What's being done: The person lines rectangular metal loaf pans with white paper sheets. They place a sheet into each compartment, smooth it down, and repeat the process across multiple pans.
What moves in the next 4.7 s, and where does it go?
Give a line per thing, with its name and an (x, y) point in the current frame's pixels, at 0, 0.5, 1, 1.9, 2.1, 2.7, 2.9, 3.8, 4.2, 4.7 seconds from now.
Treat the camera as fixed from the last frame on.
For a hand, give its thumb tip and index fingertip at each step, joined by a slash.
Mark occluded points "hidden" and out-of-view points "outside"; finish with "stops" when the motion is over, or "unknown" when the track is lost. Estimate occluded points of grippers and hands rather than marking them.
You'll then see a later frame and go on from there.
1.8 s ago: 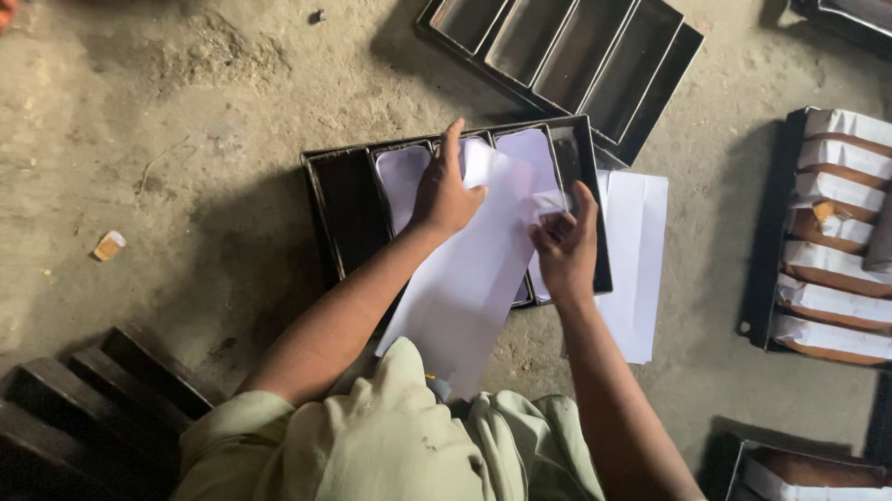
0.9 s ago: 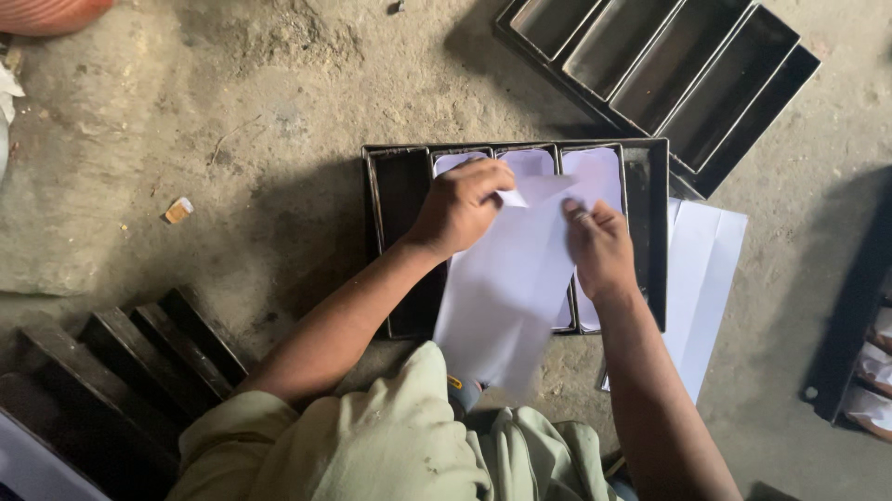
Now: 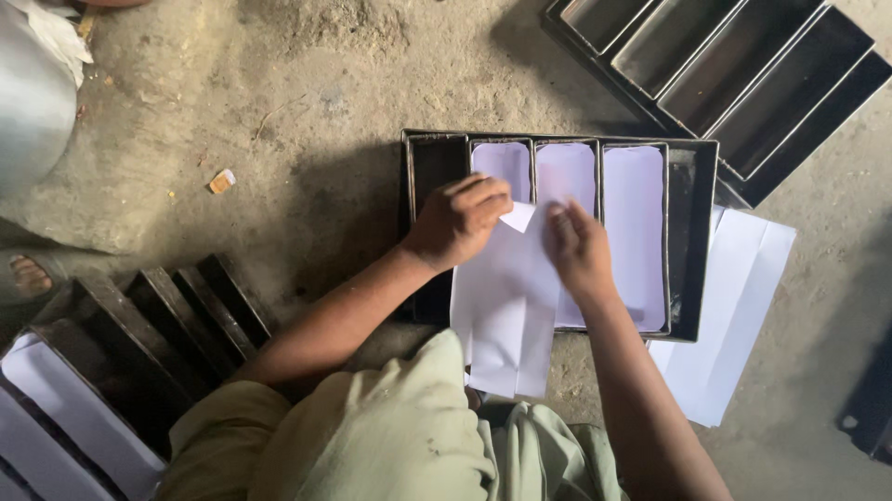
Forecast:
white paper liner sheet: (507, 296) (454, 231) (444, 220) (454, 230) (441, 237) (409, 230) (409, 230) hidden hidden hidden
black tray with four loaf pans: (722, 67) (722, 67) (722, 67) (722, 67) (722, 67) (741, 50) (800, 60) (549, 231) (536, 237) (534, 253)
left hand: (497, 204)/(506, 203) (430, 122)/(435, 120) (405, 266)/(436, 241) (459, 181)/(466, 159) (456, 199)/(453, 192) (371, 239)/(363, 221) (374, 205)/(365, 175) (368, 222)/(379, 213) (345, 210)/(355, 197) (505, 283)/(495, 247)
right hand: (550, 207)/(542, 204) (499, 323)/(525, 256) (508, 321)/(470, 287) (461, 339)/(439, 310) (479, 334)/(470, 298) (758, 192)/(754, 202) (814, 206)/(823, 209) (713, 292)/(674, 279) (627, 338)/(638, 316) (685, 358)/(667, 308)

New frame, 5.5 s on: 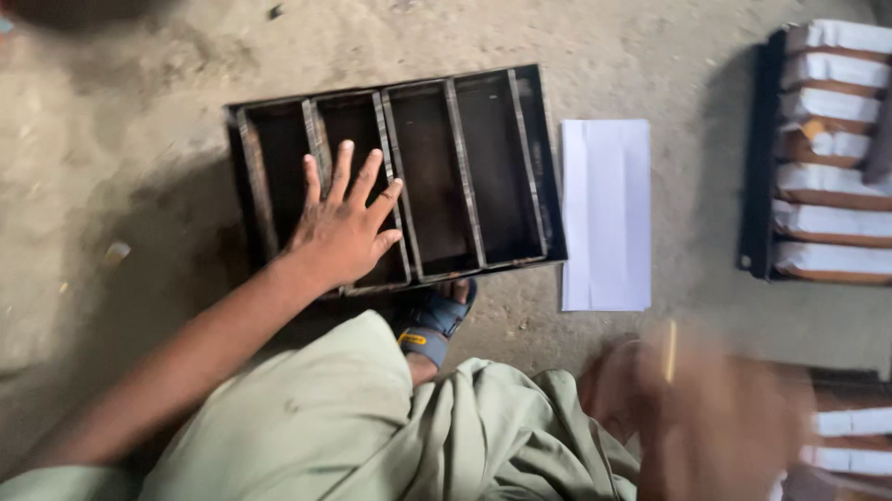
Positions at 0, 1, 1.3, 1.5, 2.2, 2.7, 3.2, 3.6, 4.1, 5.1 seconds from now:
white paper liner sheet: (606, 214) (555, 193) (495, 218) (488, 223) (504, 222) (502, 175) (491, 169) (495, 178) (486, 167) (486, 167)
white paper liner sheet: hidden hidden hidden hidden hidden hidden hidden (610, 202) (600, 205) (482, 251)
left hand: (399, 243)/(398, 189) (502, 187)/(499, 149) (474, 176)/(477, 173) (468, 153)/(477, 150) (483, 69)/(467, 96) (469, 264)/(491, 250) (494, 243)/(476, 240) (500, 173)/(485, 152) (470, 240)/(470, 225) (453, 174)/(457, 169)
right hand: (595, 363)/(585, 331) (513, 255)/(512, 243) (547, 181)/(570, 152) (542, 186)/(533, 175) (535, 258)/(571, 189) (588, 271)/(537, 242) (505, 293)/(506, 250) (540, 282)/(541, 275) (576, 233)/(577, 234) (529, 188)/(518, 180)

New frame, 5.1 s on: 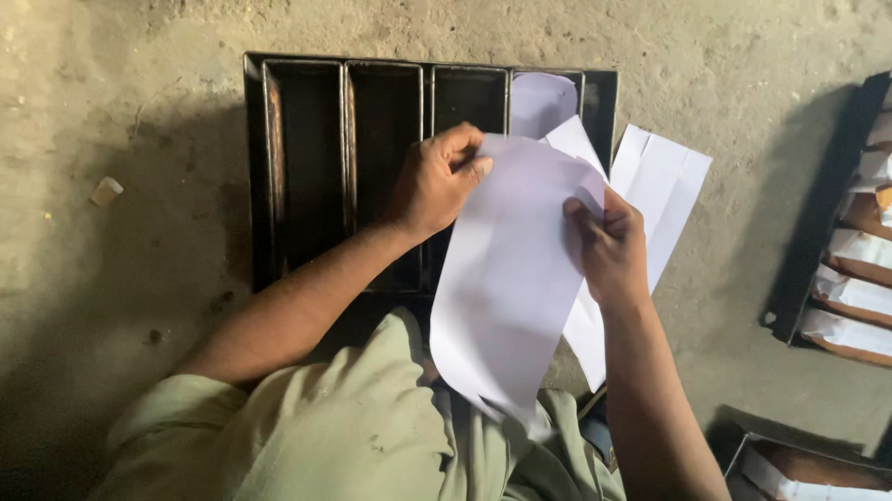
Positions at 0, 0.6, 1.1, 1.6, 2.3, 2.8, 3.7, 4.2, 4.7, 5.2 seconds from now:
white paper liner sheet: (513, 271) (494, 250) (459, 199) (465, 171) (448, 162) stops
white paper liner sheet: hidden hidden hidden (619, 226) (641, 214) (679, 211) (621, 238) (622, 236) (469, 219) (439, 228)
left hand: (492, 168)/(498, 163) (485, 103)/(486, 105) (426, 223)/(456, 198) (461, 206)/(454, 199) (460, 322)/(427, 292) (541, 263)/(553, 236) (494, 252)/(499, 242) (538, 236)/(540, 171) (452, 165)/(454, 163) (458, 171)/(456, 164)
right hand: (574, 198)/(562, 186) (531, 242)/(555, 173) (526, 301)/(500, 266) (455, 309)/(460, 266) (620, 237)/(667, 219) (729, 229)/(730, 220) (582, 280)/(585, 279) (545, 269)/(547, 242) (534, 182)/(522, 165) (508, 186)/(490, 156)

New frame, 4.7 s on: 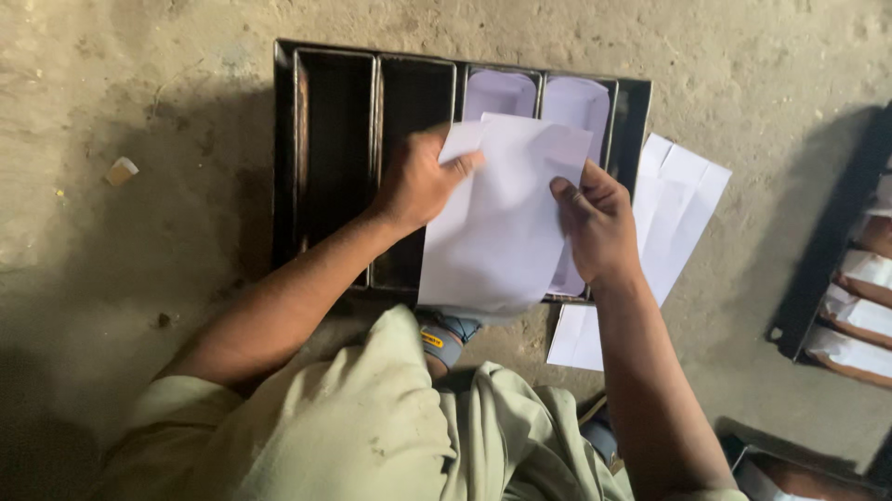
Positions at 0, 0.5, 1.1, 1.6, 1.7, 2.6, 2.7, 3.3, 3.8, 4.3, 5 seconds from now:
white paper liner sheet: (502, 216) (479, 224) (400, 182) (380, 175) (379, 159) (396, 146) stops
white paper liner sheet: hidden hidden hidden hidden hidden (605, 251) (605, 251) (657, 257) (636, 293) (469, 265) (419, 262)
left hand: (481, 158)/(482, 156) (491, 165)/(490, 158) (387, 21)/(393, 25) (377, 255)/(372, 252) (381, 249)/(369, 246) (367, 170)/(366, 134) (377, 190)/(366, 137) (429, 202)/(429, 136) (571, 218)/(597, 170) (457, 168)/(472, 134) (438, 134)/(446, 124)
right hand: (562, 183)/(551, 164) (538, 185)/(523, 152) (444, 321)/(480, 240) (424, 275)/(410, 263) (409, 282)/(406, 262) (616, 230)/(629, 202) (641, 227)/(667, 215) (667, 260)/(670, 263) (690, 243)/(687, 258) (540, 195)/(528, 173) (493, 174)/(495, 133)

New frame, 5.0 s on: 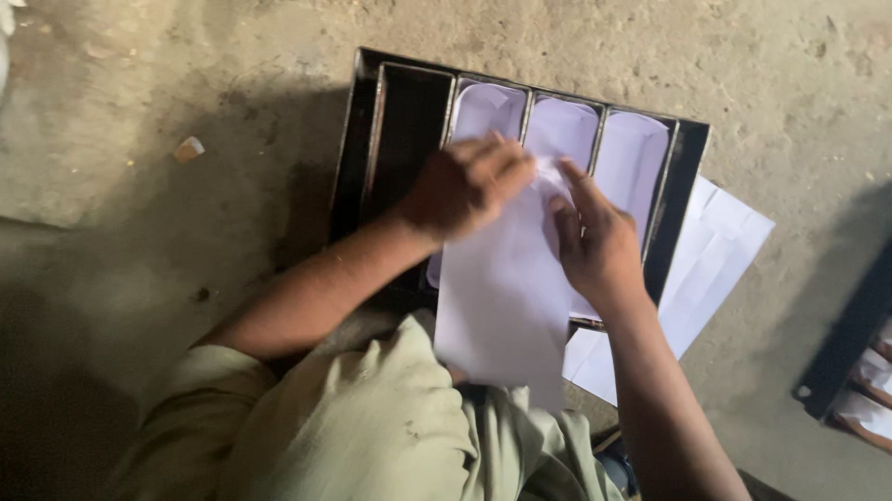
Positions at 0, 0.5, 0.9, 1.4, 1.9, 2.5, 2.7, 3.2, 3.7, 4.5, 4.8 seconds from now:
black tray with four loaf pans: (513, 195) (513, 195) (513, 195) (513, 195) (513, 195) (492, 189) (426, 199) (119, 350) (63, 355) stops
white paper liner sheet: (505, 278) (374, 193) (394, 178) (401, 156) (398, 165) outside outside outside outside hidden hidden
left hand: (518, 163)/(527, 156) (375, 50)/(385, 53) (330, 270)/(378, 253) (383, 237)/(362, 237) (403, 136)/(420, 114) (327, 218)/(335, 188) (266, 270)/(279, 248) (121, 382)/(78, 358) (320, 267)/(303, 222) outside outside
right hand: (561, 207)/(568, 170) (417, 326)/(447, 248) (430, 289)/(396, 262) (385, 309)/(398, 270) (419, 298)/(401, 249) (638, 241)/(613, 238) (581, 210)/(557, 207) (279, 333)/(284, 277) (450, 289)/(422, 283) (543, 244)/(526, 226) (558, 160)/(544, 142)

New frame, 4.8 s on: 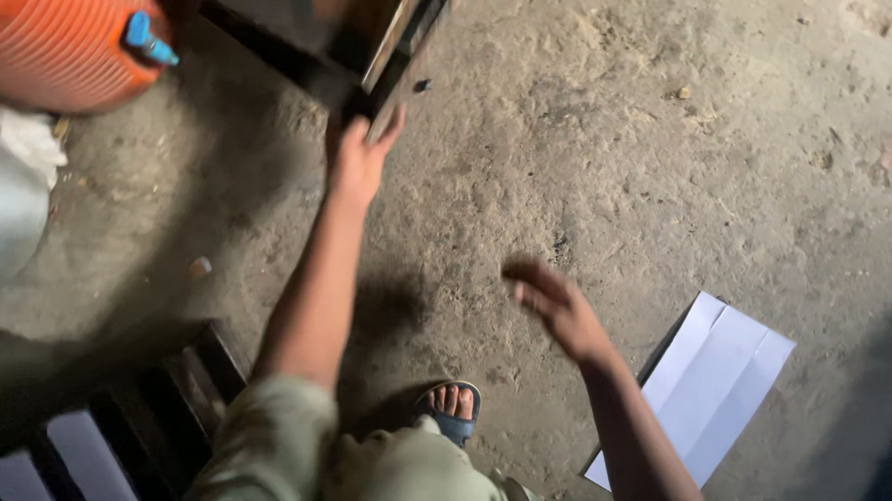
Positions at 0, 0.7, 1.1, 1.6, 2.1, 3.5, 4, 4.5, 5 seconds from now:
metal tray with four loaf pans: (321, 63) (467, 333) (481, 327) (490, 373) (457, 350) (435, 382) hidden hidden hidden
rusty tray with three loaf pans: (348, 21) (470, 257) (469, 212) (469, 212) (469, 212) (484, 308) (492, 278) (491, 334) (480, 323)
left hand: (368, 117)/(369, 90) (332, 357)/(332, 340) (352, 380)/(349, 372) (348, 406)/(341, 407) (323, 351)/(311, 328) (353, 317)/(352, 306) (363, 351)/(345, 354) (393, 321)/(394, 308) (611, 460)/(597, 419)
right hand: (518, 291)/(511, 264) (590, 351)/(600, 337) (602, 419)/(612, 425) (607, 489)/(597, 484) (562, 462)/(544, 462) outside/(616, 458) outside outside outside

